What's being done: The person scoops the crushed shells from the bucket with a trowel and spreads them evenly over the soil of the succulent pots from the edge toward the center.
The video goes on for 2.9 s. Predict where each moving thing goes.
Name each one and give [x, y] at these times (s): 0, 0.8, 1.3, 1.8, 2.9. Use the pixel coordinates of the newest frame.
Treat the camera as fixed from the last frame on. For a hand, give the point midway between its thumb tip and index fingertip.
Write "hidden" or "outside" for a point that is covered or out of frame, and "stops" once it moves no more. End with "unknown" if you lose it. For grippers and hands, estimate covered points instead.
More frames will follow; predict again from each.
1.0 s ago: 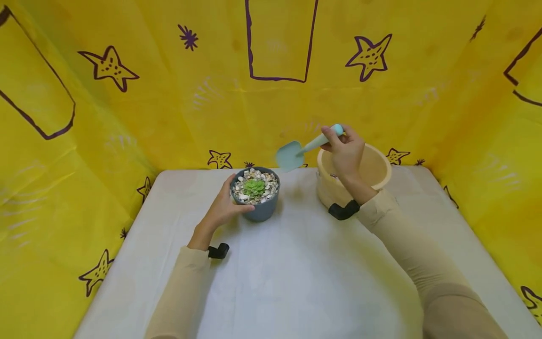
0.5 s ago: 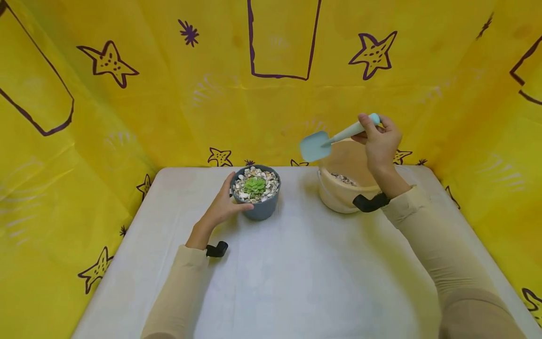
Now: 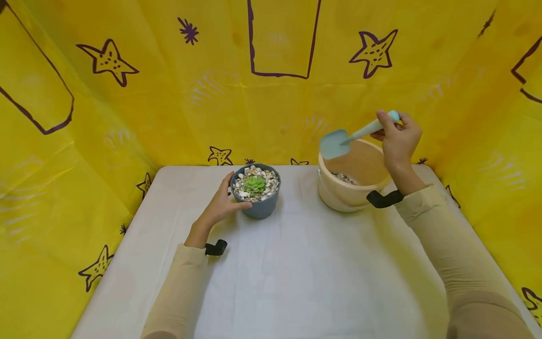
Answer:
light blue trowel: [354, 137] [365, 148] [360, 159] [356, 166] [356, 175]
right hand: [380, 112] [383, 120] [372, 132] [366, 142] [382, 146]

